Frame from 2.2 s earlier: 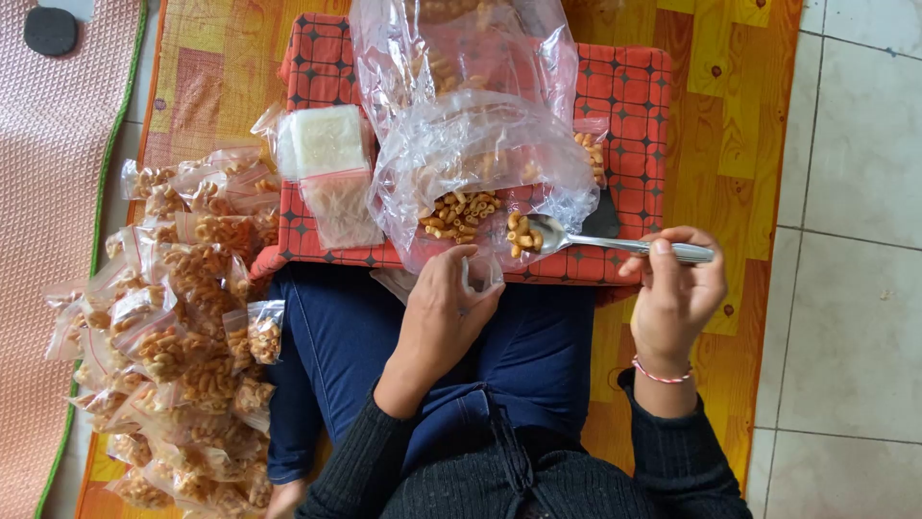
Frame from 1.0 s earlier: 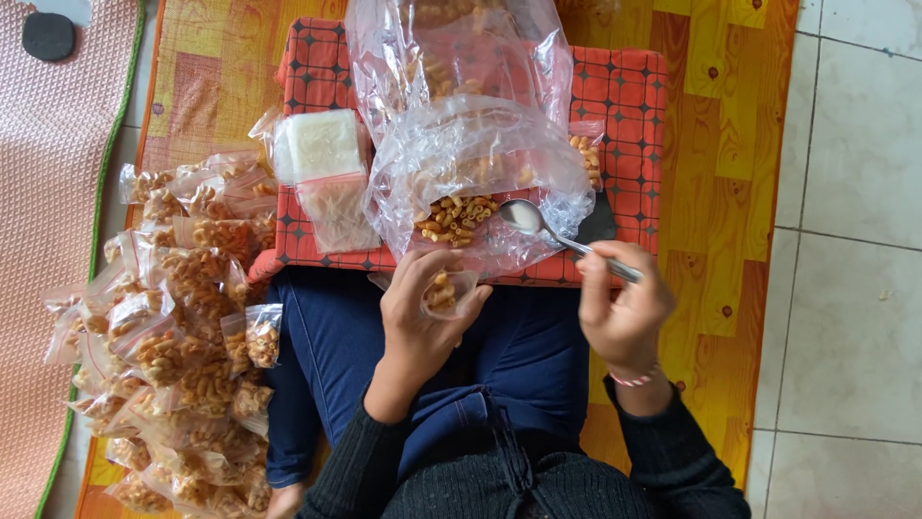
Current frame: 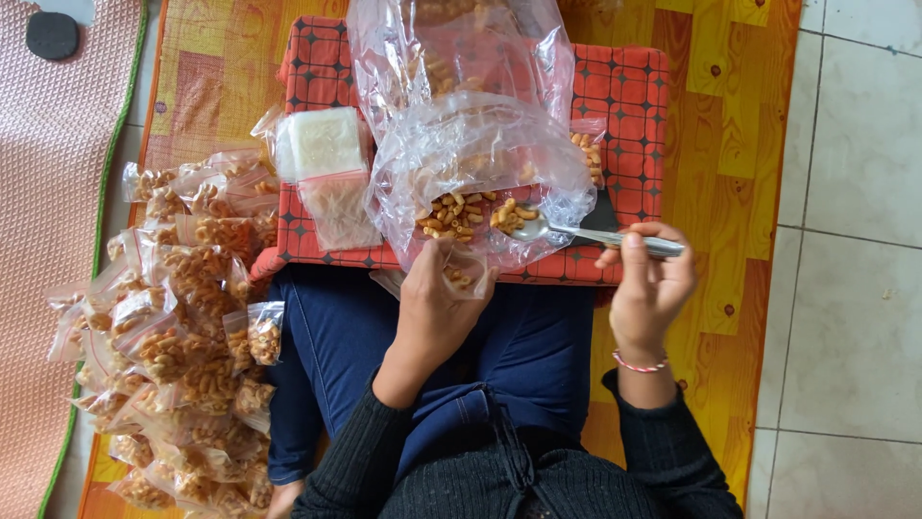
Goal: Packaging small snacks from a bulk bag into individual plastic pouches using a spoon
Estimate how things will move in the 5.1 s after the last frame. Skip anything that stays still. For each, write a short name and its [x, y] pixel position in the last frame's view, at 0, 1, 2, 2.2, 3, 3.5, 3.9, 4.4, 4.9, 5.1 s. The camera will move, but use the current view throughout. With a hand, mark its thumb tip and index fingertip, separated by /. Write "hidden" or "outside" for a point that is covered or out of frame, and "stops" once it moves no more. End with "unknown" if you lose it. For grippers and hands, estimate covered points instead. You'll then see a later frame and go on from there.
metal spoon: [591, 235] [600, 296] [549, 224] [565, 227] [615, 261] [531, 236] [563, 238] [584, 276] [608, 298] [567, 239]
small clear zip pouch: [462, 275] [487, 265] [443, 267] [452, 265] [463, 271] [419, 275] [438, 269] [510, 274] [478, 276] [440, 273]
left hand: [498, 271]/[461, 247] [519, 268]/[484, 244] [481, 264]/[449, 226] [489, 266]/[457, 224] [508, 281]/[466, 241] [453, 261]/[424, 247] [478, 266]/[445, 242] [530, 291]/[504, 248] [506, 279]/[481, 244] [475, 266]/[452, 252]
right hand: [633, 232]/[638, 227] [647, 327]/[658, 323] [584, 230]/[585, 224] [613, 231]/[614, 226] [660, 278]/[651, 281] [557, 242]/[555, 239] [600, 243]/[603, 238] [618, 266]/[627, 254] [652, 316]/[644, 311] [595, 242]/[592, 238]

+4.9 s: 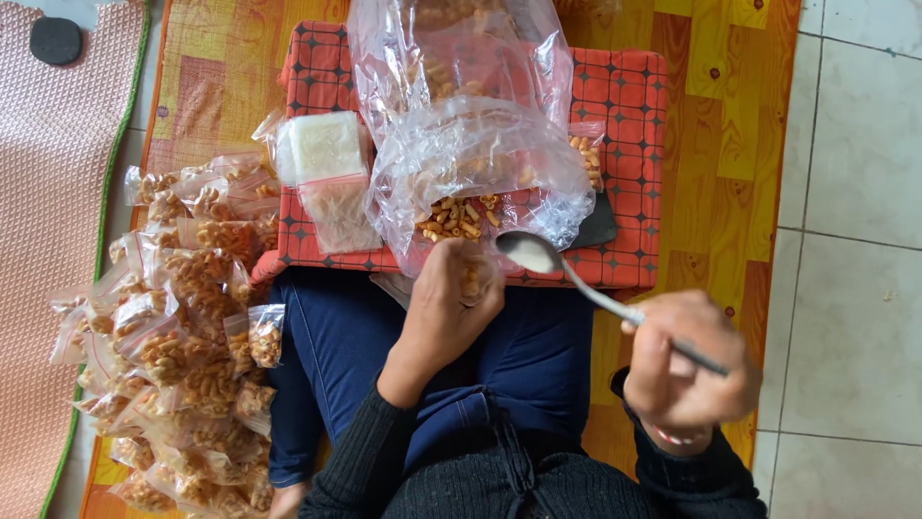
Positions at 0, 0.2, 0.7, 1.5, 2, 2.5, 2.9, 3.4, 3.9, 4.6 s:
metal spoon: [602, 301] [563, 243] [539, 237] [563, 296] [588, 259] [535, 242] [539, 241] [602, 258] [601, 306] [534, 240]
small clear zip pouch: [474, 280] [436, 277] [426, 276] [504, 268] [458, 274] [421, 275] [423, 274] [481, 270] [477, 267] [420, 268]
left hand: [502, 283]/[477, 248] [471, 270]/[448, 256] [462, 266]/[438, 256] [526, 280]/[492, 241] [500, 270]/[465, 241] [460, 262]/[421, 247] [462, 263]/[424, 246] [502, 274]/[471, 240] [500, 270]/[474, 237] [451, 258]/[419, 239]
right hand: [646, 320]/[638, 314] [591, 246]/[588, 242] [573, 240]/[571, 236] [574, 303]/[575, 295] [612, 260]/[611, 267] [566, 247]/[563, 244] [573, 241]/[574, 237] [666, 254]/[675, 247] [649, 338]/[659, 332] [565, 242]/[562, 240]

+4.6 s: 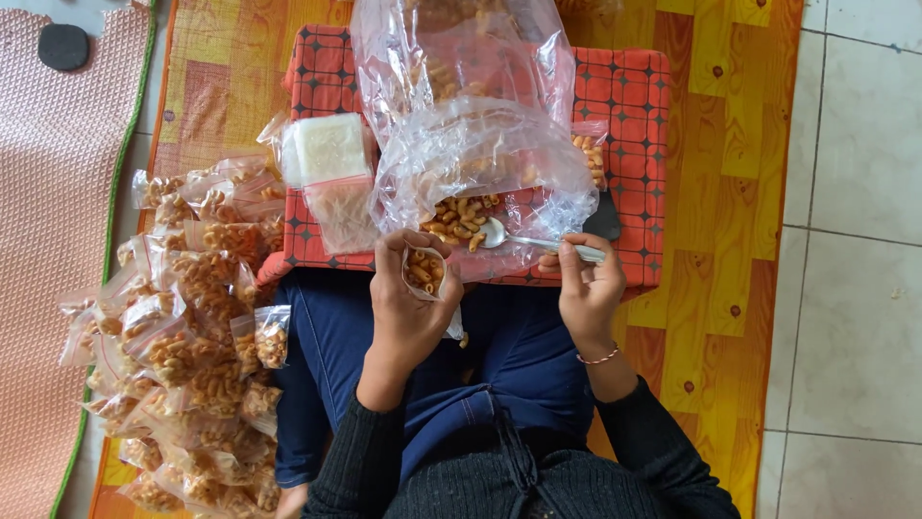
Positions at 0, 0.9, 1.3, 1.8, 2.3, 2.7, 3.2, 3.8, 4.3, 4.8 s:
metal spoon: [536, 242] [596, 243] [581, 263] [582, 255] [585, 256] [553, 234] [512, 245] stops
small clear zip pouch: [422, 271] [510, 257] [499, 264] [500, 271] [498, 279] [467, 285] [471, 286] [474, 296] [504, 320] [529, 324]
left hand: [453, 260]/[421, 242] [527, 273]/[495, 236] [522, 271]/[484, 229] [511, 291]/[488, 230] [514, 297]/[501, 245] [473, 309]/[459, 221] [501, 303]/[465, 236] [456, 267]/[466, 270] [514, 309]/[508, 282] [528, 308]/[529, 308]
right hand: [567, 244]/[564, 241] [624, 229]/[631, 218] [613, 260]/[615, 252] [627, 241]/[631, 237] [641, 238]/[647, 231] [585, 236]/[588, 230] [522, 252]/[536, 237] [501, 308]/[503, 326] [537, 288]/[529, 290] [538, 303]/[533, 301]

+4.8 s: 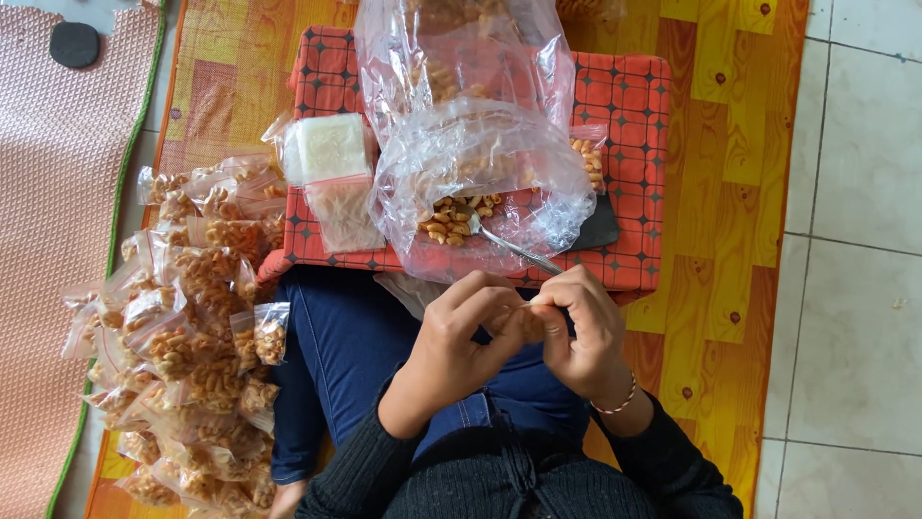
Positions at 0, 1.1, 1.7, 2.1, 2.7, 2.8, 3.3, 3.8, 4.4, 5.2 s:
metal spoon: [513, 248] [513, 248] [513, 248] [513, 248] [513, 248] [513, 248] [513, 248] [505, 263] [542, 243] [550, 242]
small clear zip pouch: [524, 323] [266, 348] [237, 345] stops
small clear zip pouch: hidden hidden hidden [347, 227] [433, 307] [444, 308] [471, 340] [411, 318] [425, 312] [339, 339]
stack of empty zip pouches: [346, 215] [346, 215] [331, 222] [326, 220] [338, 261] stops
left hand: [525, 308]/[526, 308] [249, 351]/[247, 341] [327, 200]/[309, 190] [332, 240]/[328, 241] [437, 324]/[431, 320] [458, 315]/[439, 333] [483, 345]/[476, 285] [446, 307]/[415, 286] [459, 304]/[432, 279] [349, 308]/[339, 318]
right hand: [535, 303]/[530, 301] [484, 327]/[488, 326] [461, 348]/[464, 348] [423, 352]/[426, 350] [460, 335]/[468, 310] [468, 337]/[483, 310] [487, 333]/[468, 347] [519, 286]/[525, 259] [575, 256]/[569, 244] [590, 250]/[584, 238]

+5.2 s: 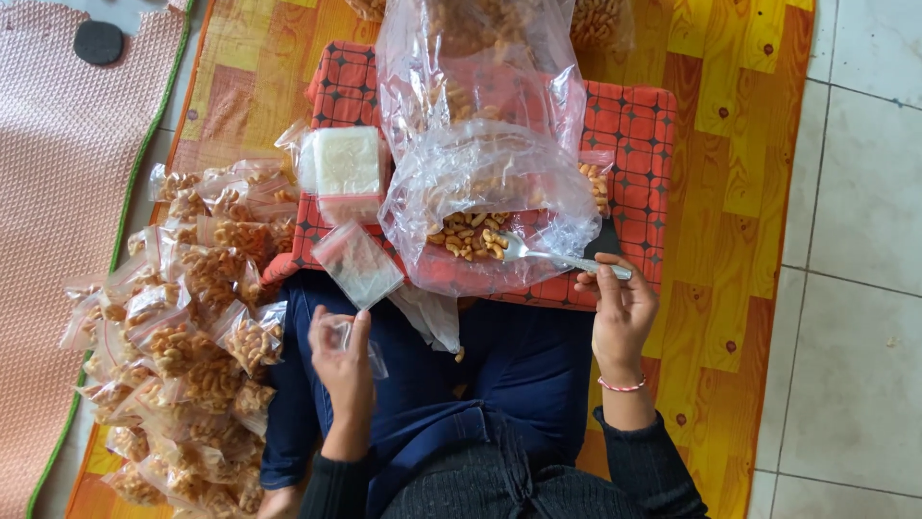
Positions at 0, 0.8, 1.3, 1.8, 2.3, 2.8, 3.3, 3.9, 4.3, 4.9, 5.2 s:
metal spoon: [562, 258] [559, 263] [589, 265] [586, 309] [550, 339] [534, 369] [528, 371] [575, 289] [538, 263] [561, 269] [607, 292]
small clear zip pouch: [350, 343] [330, 254] [378, 267] [476, 315] [501, 317] [500, 319] [490, 326] [457, 311] [435, 310] [455, 305] [488, 299]
stack of empty zip pouches: [357, 264] [346, 202] [340, 232] [349, 243] stops
left hand: [362, 313]/[351, 322] [361, 237]/[342, 239] [415, 251]/[396, 258] [484, 303]/[472, 283] [530, 317]/[507, 277] [520, 315]/[507, 288] [518, 319]/[494, 304] [487, 305]/[457, 283] [465, 297]/[449, 295] [489, 309]/[451, 252] [502, 304]/[485, 282]
right hand: [602, 268]/[596, 256] [606, 273]/[601, 261] [647, 277]/[644, 262] [663, 308]/[652, 295] [568, 343]/[561, 333] [544, 389]/[542, 376] [543, 392]/[537, 380] [615, 308]/[599, 295] [573, 275]/[560, 270] [611, 274]/[595, 268] [676, 284]/[657, 282]

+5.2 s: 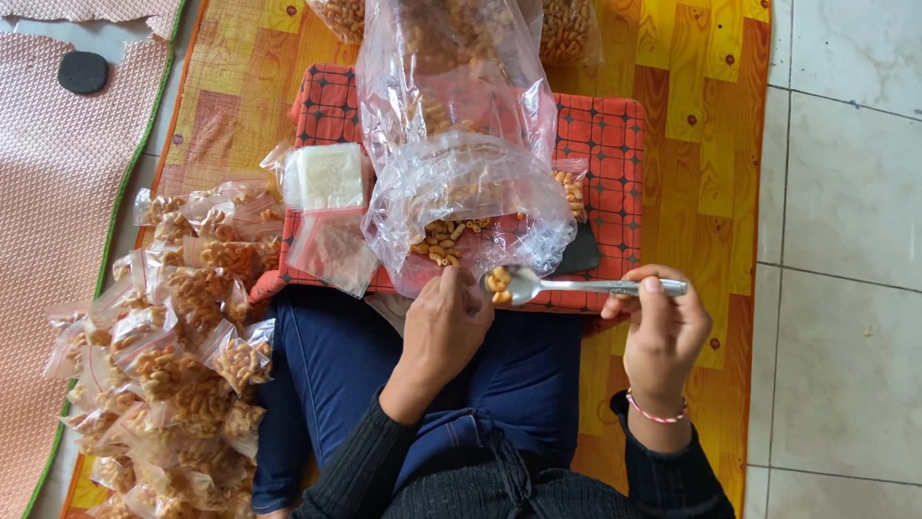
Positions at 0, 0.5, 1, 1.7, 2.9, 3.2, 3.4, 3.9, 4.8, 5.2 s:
metal spoon: [586, 285] [516, 339] [510, 255] [521, 266] [576, 298] [532, 329] [561, 284] [511, 263] [597, 294] [536, 319]
small clear zip pouch: [474, 300] [490, 307] [440, 316] [429, 310] [499, 298] [498, 296] [448, 304] [413, 314] [491, 299] [504, 303]
left hand: [488, 304]/[470, 284] [503, 301]/[493, 283] [474, 300]/[446, 293] [462, 295]/[433, 291] [514, 304]/[495, 276] [511, 300]/[494, 272] [479, 299]/[459, 280] [443, 302]/[419, 293] [499, 304]/[490, 268] [517, 301]/[506, 284]
right hand: [651, 275]/[634, 275] [532, 358]/[525, 346] [528, 270]/[517, 259] [566, 275]/[553, 269] [633, 297]/[616, 294] [555, 351]/[548, 341] [609, 298]/[591, 298] [550, 269]/[536, 262] [662, 282]/[651, 283] [561, 322]/[538, 319]

